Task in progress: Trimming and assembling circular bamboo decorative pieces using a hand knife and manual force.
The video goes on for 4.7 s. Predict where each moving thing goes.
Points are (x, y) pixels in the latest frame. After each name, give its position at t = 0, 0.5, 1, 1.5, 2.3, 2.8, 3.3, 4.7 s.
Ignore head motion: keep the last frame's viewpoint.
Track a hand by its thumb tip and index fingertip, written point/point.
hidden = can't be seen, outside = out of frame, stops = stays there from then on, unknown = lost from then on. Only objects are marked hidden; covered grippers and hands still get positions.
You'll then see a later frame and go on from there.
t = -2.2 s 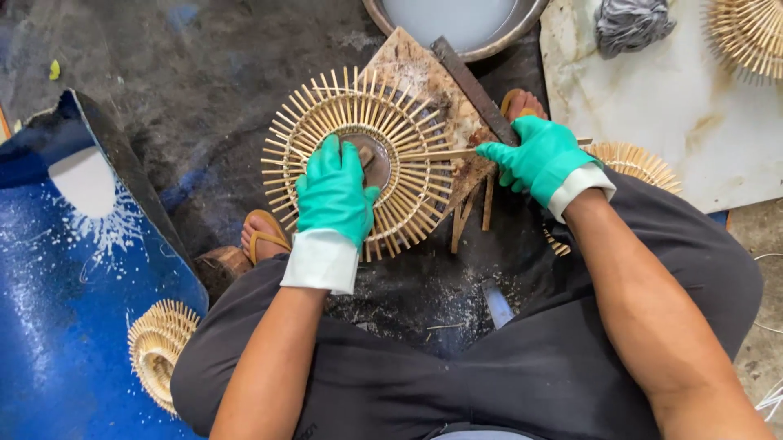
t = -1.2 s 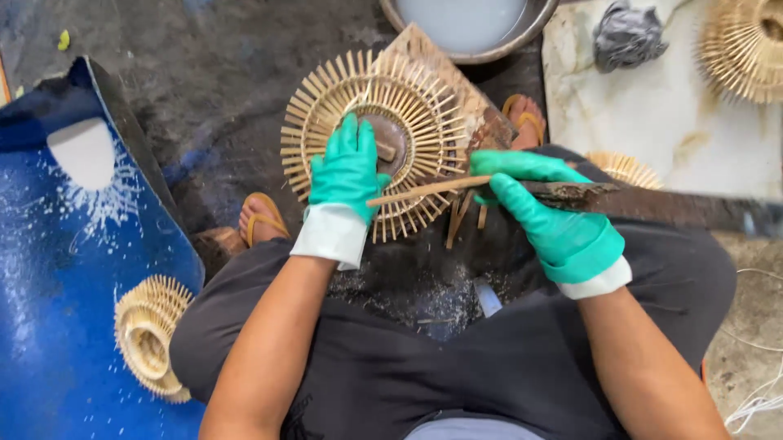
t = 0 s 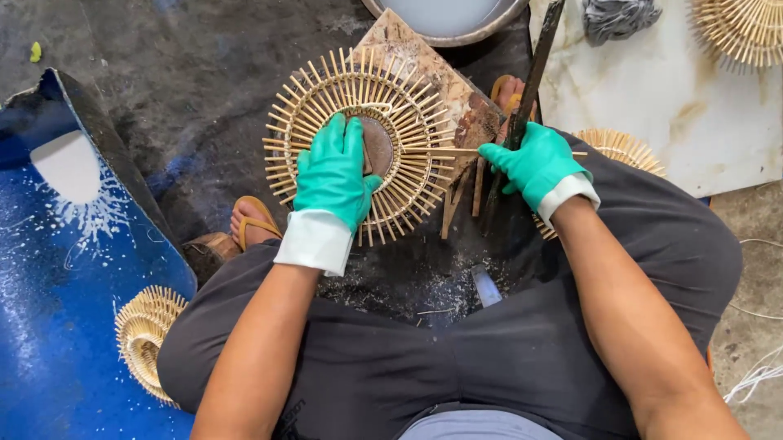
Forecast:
long dark metal knife: (522, 116) (604, 136) (607, 123) (524, 112) (516, 109) (516, 103) (517, 100) (613, 147)
thin bamboo measuring stick: (489, 152) (465, 150) (491, 136) (489, 146) (486, 144) (484, 144) (484, 144) (452, 160)
right hand: (484, 149)/(499, 148) (490, 144)/(486, 139) (516, 129)/(511, 130) (486, 142)/(500, 143) (482, 140)/(496, 137) (479, 139)/(500, 139) (482, 137)/(503, 140) (472, 145)/(468, 138)

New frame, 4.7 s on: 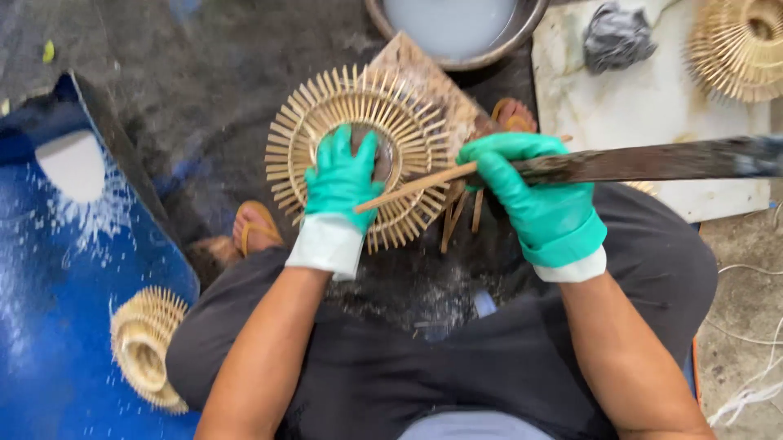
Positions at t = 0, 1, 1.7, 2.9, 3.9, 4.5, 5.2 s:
long dark metal knife: (612, 165) (609, 166) (539, 133) (611, 143) (534, 115) (522, 245) (508, 256)
thin bamboo measuring stick: (459, 172) (479, 162) (502, 166) (476, 163) (500, 146) (510, 190) (513, 211)
left hand: (379, 180)/(369, 134) (375, 189)/(370, 142) (381, 193)/(357, 134) (378, 195)/(366, 139) (384, 200)/(374, 146) (380, 198)/(378, 149) (378, 199)/(380, 149)
right hand: (478, 158)/(474, 152) (495, 156)/(491, 148) (501, 156)/(513, 162) (503, 150)/(499, 146) (500, 138)/(516, 136) (515, 175)/(500, 198) (486, 207)/(480, 252)

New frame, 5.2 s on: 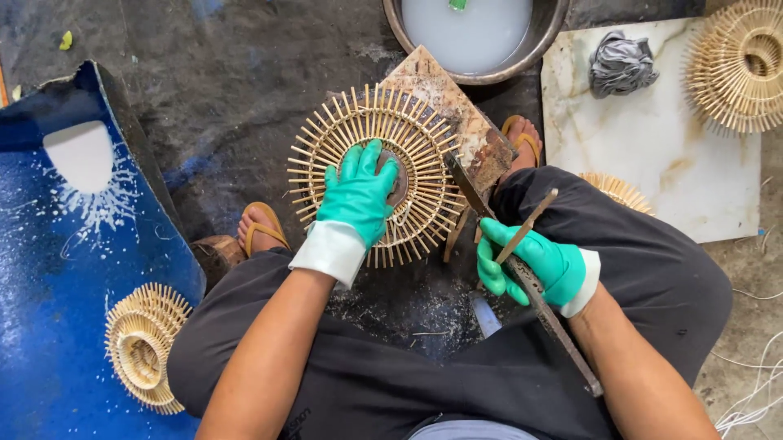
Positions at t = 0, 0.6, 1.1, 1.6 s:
round spoked bamboo frame with brown center disc: (377, 175) (398, 177) (400, 177) (418, 170)
long dark metal knife: (520, 269) (528, 172) (515, 175) (531, 172)
thin bamboo measuring stick: (526, 226) (511, 159) (500, 154) (503, 180)
left hand: (389, 210)/(394, 161) (322, 206)/(291, 183) (330, 209)/(321, 197) (346, 200)/(344, 190)
right hand: (500, 221)/(492, 264) (528, 146)/(509, 156) (507, 148)/(501, 155) (513, 161)/(517, 160)

